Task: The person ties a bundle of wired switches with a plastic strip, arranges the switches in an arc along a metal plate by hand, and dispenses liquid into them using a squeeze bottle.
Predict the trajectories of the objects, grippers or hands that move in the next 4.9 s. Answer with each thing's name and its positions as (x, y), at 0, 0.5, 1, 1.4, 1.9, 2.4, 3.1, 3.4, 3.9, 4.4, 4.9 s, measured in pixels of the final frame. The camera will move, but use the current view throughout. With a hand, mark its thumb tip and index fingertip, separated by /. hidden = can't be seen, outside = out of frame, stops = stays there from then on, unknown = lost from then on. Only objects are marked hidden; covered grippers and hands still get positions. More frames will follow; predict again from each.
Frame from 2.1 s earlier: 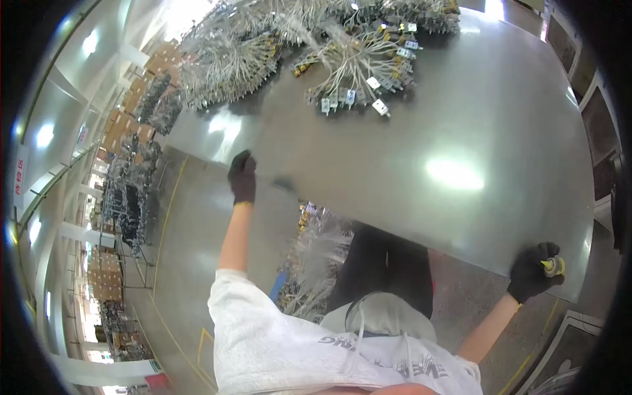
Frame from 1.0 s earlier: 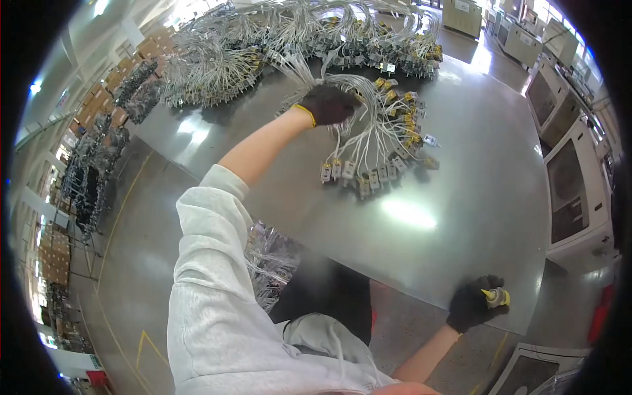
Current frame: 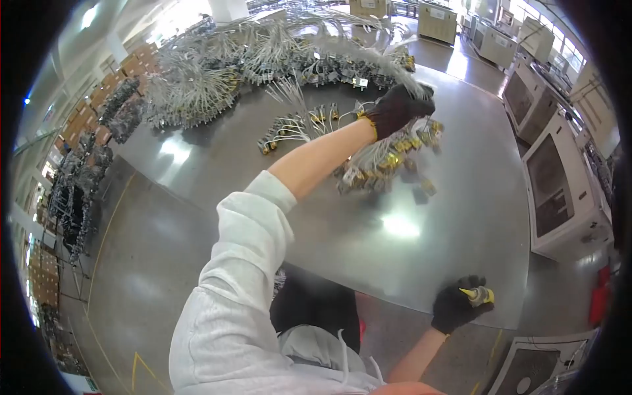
yellow squeeze bottle: (481, 295) (481, 292) (476, 285) (400, 259) stops
large bundle of wired switches: (395, 133) (393, 154) (381, 164) (381, 164) (346, 175) (368, 186) (340, 182) (340, 182) (341, 180) (346, 180) (349, 182)
left hand: (435, 112)/(433, 105) (366, 179)/(372, 153) (289, 226)/(285, 205) (288, 223)/(282, 203) (284, 217)/(279, 199) (278, 217)/(273, 197) stops
right hand: (491, 304)/(484, 279) (493, 300)/(483, 275) (485, 290)/(480, 271) (378, 133)/(405, 109) (338, 122)/(338, 120) (366, 108)/(381, 109) (438, 121)/(440, 114) (369, 112)/(367, 105) (351, 118)/(358, 103) (366, 120)/(375, 132) (377, 130)/(390, 122)

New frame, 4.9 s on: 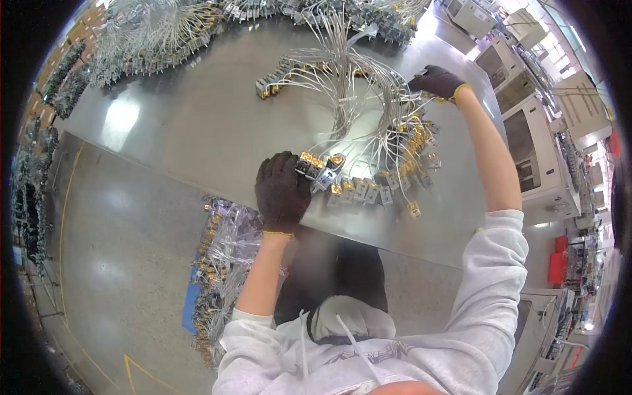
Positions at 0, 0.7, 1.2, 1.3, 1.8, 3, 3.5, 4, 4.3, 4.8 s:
large bundle of wired switches: (387, 138) (396, 157) (442, 192) (449, 192) (453, 180) (379, 151) (371, 171) (369, 188) (366, 190) (363, 200)
small bundle of wired switches: (334, 84) (334, 84) (339, 79) (335, 77) (284, 60) (272, 61) stops
left hand: (302, 177)/(295, 156) (293, 179)/(295, 162) (348, 119)/(357, 113) (342, 112)/(340, 104) (287, 77)/(273, 79) (375, 262)/(385, 262) (367, 251)/(366, 240) (350, 264)/(353, 253) (354, 266)/(345, 249) (353, 272)/(349, 251)
right hand: (412, 87)/(418, 80) (410, 90)/(387, 81) (492, 157)/(486, 138) (500, 165)/(492, 145) (486, 150)/(489, 134) (389, 170)/(390, 148) (369, 233)/(371, 210) (362, 257)/(359, 232) (360, 263)/(356, 237) (441, 233)/(459, 211)

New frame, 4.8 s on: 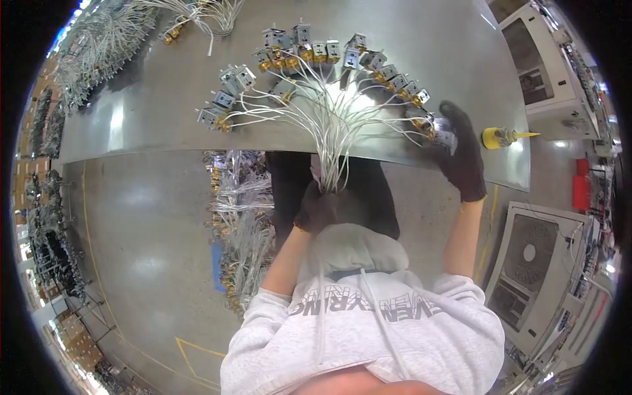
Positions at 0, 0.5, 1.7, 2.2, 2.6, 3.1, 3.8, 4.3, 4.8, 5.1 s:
large bundle of wired switches: (328, 114) (329, 117) (336, 112) (334, 119) (343, 127) (350, 132) (356, 135) (361, 131) (362, 125) (352, 125)
left hand: (339, 199)/(335, 175) (333, 195)/(332, 177) (341, 176)/(335, 143) (329, 166)/(334, 151) (294, 194)/(294, 182) (327, 204)/(328, 187) (327, 199)/(330, 188) (338, 203)/(338, 191) (350, 207)/(354, 193) (354, 216)/(356, 204)
right hand: (431, 138)/(449, 109) (424, 127)/(442, 106) (413, 139)/(440, 100) (428, 126)/(443, 102) (349, 207)/(350, 192) (369, 196)/(369, 183) (366, 201)/(371, 189) (340, 171)/(340, 150) (335, 185)/(322, 169) (313, 188)/(307, 174)

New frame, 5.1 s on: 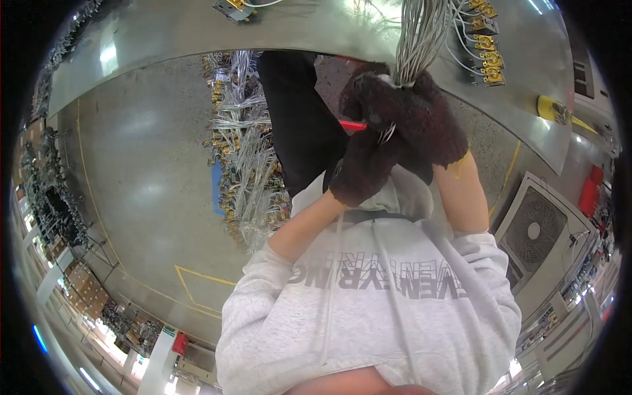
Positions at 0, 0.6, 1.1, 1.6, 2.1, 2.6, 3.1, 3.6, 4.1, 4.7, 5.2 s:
large bundle of wired switches: (425, 30) (427, 23) (418, 30) (409, 28) (405, 24) (404, 22) (399, 21) (424, 39) (438, 57) (441, 65) (448, 47)
left hand: (394, 148)/(398, 134) (393, 140)/(395, 115) (377, 89)/(364, 57) (411, 53)/(392, 31) (390, 64)/(413, 42) (408, 89)/(405, 58) (365, 87)/(348, 47) (365, 140)/(361, 102) (369, 142)/(371, 112) (350, 136)/(356, 121) (403, 192)/(400, 147)
right hand: (362, 101)/(351, 80) (394, 119)/(379, 80) (390, 107)/(386, 82) (397, 105)/(391, 78) (400, 98)/(402, 78) (411, 87)/(404, 71) (414, 91)/(410, 75) (446, 126)/(438, 96) (378, 143)/(385, 105) (384, 152)/(388, 121) (400, 131)/(407, 94)

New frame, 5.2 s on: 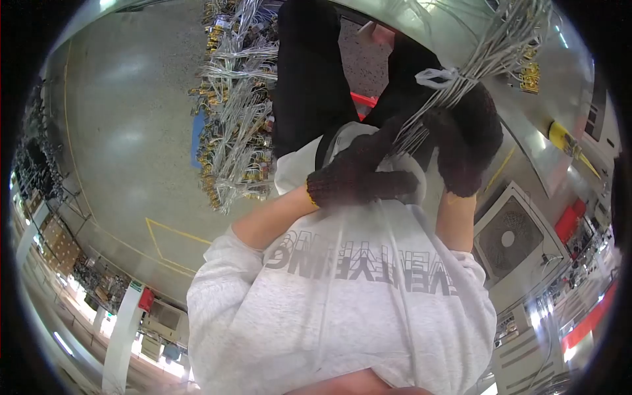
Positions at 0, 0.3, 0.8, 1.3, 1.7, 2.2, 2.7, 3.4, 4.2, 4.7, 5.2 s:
large bundle of wired switches: (499, 44) (489, 40) (479, 42) (479, 63) (462, 56) (474, 53) (454, 49) (441, 41) (446, 41) (447, 44) (431, 38)
left hand: (408, 176)/(413, 128) (402, 151)/(405, 127) (410, 132)/(414, 122) (464, 75)/(482, 81) (448, 71)/(460, 65) (464, 72)/(475, 62) (410, 87)/(417, 69) (386, 100)/(392, 83) (423, 117)/(421, 96) (406, 103)/(405, 89) (416, 102)/(407, 75)
right hand: (425, 112)/(441, 75) (407, 114)/(413, 69) (442, 99)/(444, 68) (445, 141)/(461, 132) (440, 119)/(451, 118) (444, 135)/(468, 105) (391, 125)/(394, 94) (387, 121)/(391, 90) (392, 120)/(400, 83) (399, 113)/(408, 77) (382, 113)/(395, 84)

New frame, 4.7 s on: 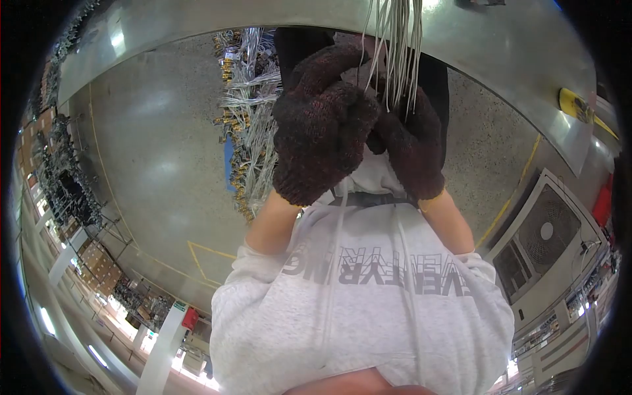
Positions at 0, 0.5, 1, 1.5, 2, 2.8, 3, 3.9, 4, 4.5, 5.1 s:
large bundle of wired switches: (398, 30) (382, 30) (378, 28) (374, 27) (375, 25) (374, 19) (371, 20) (374, 24) (377, 24) (375, 25) (394, 35)
left hand: (366, 100)/(361, 88) (380, 97)/(360, 74) (367, 77)/(341, 49) (364, 83)/(360, 64) (356, 86)/(350, 69) (376, 86)/(344, 15) (368, 82)/(330, 20) (369, 74)/(337, 17) (369, 82)/(342, 25) (365, 103)/(345, 45) (370, 108)/(357, 61)
right hand: (374, 112)/(380, 75) (358, 116)/(367, 85) (357, 113)/(363, 81) (359, 114)/(366, 82) (360, 119)/(365, 88) (360, 118)/(363, 84) (361, 118)/(363, 84) (360, 116)/(361, 86) (363, 113)/(363, 87) (369, 107)/(370, 77) (412, 108)/(395, 83)

